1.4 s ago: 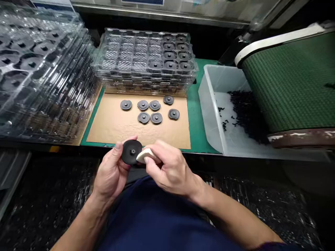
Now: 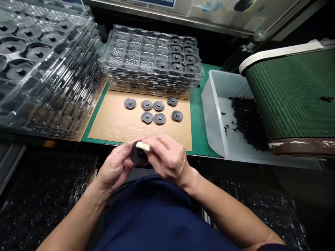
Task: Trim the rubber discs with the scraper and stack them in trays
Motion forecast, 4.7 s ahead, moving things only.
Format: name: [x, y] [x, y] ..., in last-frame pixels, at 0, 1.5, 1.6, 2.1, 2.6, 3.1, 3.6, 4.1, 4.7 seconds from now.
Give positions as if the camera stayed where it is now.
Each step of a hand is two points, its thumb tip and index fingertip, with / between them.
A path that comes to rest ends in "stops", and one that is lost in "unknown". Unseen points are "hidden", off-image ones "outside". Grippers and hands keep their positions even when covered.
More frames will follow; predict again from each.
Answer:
cream scraper block: [144, 146] [145, 145] [141, 150] [145, 152] [140, 152] [145, 152] [144, 143] [143, 172] [121, 188]
black rubber disc: [139, 153] [137, 154] [136, 158] [136, 144] [136, 160] [136, 145] [135, 150] [135, 158] [114, 177]
left hand: [133, 140]/[144, 141] [129, 144]/[137, 140] [132, 146]/[140, 148] [138, 152]/[131, 133] [131, 148]/[140, 148] [136, 153]/[129, 133] [129, 153]/[129, 136] [135, 151]/[137, 140] [111, 162]/[120, 158]
right hand: [149, 150]/[141, 148] [147, 148]/[142, 148] [144, 152]/[137, 149] [144, 150]/[147, 158] [143, 155]/[138, 152] [143, 150]/[144, 157] [144, 145]/[144, 147] [141, 158]/[140, 167] [114, 181]/[123, 185]

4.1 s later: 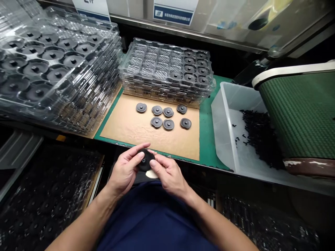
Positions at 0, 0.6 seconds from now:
cream scraper block: [152, 174] [128, 188]
black rubber disc: [145, 160] [122, 176]
left hand: [146, 152]/[148, 143] [122, 160]/[129, 159]
right hand: [152, 160]/[149, 169] [123, 180]/[130, 185]

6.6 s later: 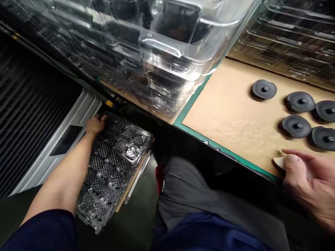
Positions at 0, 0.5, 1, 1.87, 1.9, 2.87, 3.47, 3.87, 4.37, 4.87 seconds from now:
cream scraper block: hidden [280, 162] [282, 164] [293, 162] [296, 161] hidden outside outside outside outside
black rubber disc: [264, 89] [264, 89] [264, 89] [264, 89] [264, 89] [259, 158] [279, 232] outside outside outside
clear plastic tray: [113, 167] [115, 169] [131, 187] outside stops
left hand: [106, 118]/[102, 117] [96, 128]/[90, 127] unknown

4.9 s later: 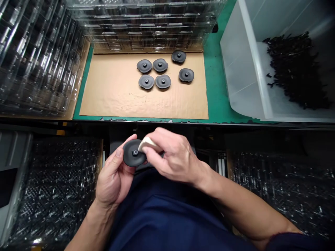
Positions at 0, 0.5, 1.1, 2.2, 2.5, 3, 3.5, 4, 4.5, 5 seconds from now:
cream scraper block: [149, 144] [147, 154] [150, 154] [148, 157] [157, 151] [157, 150] [155, 149] [152, 148] [147, 157] [154, 146]
black rubber disc: [135, 153] [131, 150] [135, 152] [147, 166] [139, 150] [140, 150] [140, 147] [138, 142] [144, 166] [139, 144]
left hand: [123, 145]/[133, 137] [119, 145]/[127, 135] [126, 145]/[134, 135] [140, 150]/[149, 151] [130, 146]/[135, 134] [131, 143]/[137, 133] [134, 144]/[137, 132] [135, 146]/[131, 130] [139, 150]/[149, 155] [139, 151]/[132, 133]
right hand: [147, 148]/[151, 154] [145, 153]/[150, 158] [150, 151]/[149, 154] [152, 156]/[144, 153] [155, 151]/[157, 158] [155, 151]/[154, 154] [153, 148]/[153, 154] [149, 147]/[152, 153] [148, 158]/[142, 155] [151, 148]/[155, 155]

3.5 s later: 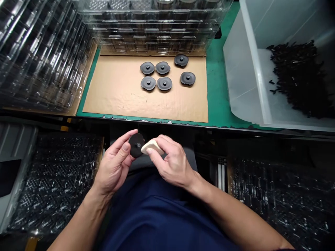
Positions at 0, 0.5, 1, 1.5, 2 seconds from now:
cream scraper block: [152, 147] [149, 146] [143, 155] [151, 145] [154, 141]
black rubber disc: [137, 145] [135, 140] [140, 163] [137, 142] [140, 149]
left hand: [132, 140]/[136, 130] [131, 142]/[129, 128] [137, 148]/[146, 153] [136, 148]/[131, 131] [134, 147]/[138, 138]
right hand: [150, 146]/[149, 152] [146, 145]/[148, 151] [145, 155]/[139, 152] [148, 146]/[152, 153] [149, 147]/[149, 151]

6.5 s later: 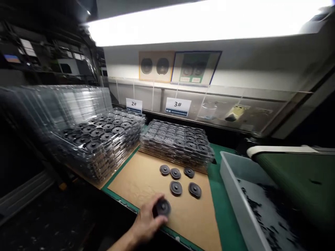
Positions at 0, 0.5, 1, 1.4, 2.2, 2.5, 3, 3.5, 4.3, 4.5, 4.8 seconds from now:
cream scraper block: hidden hidden hidden outside outside [167, 250] outside outside outside outside outside
black rubber disc: [163, 208] [155, 223] [143, 245] outside outside [140, 248] outside outside outside outside outside

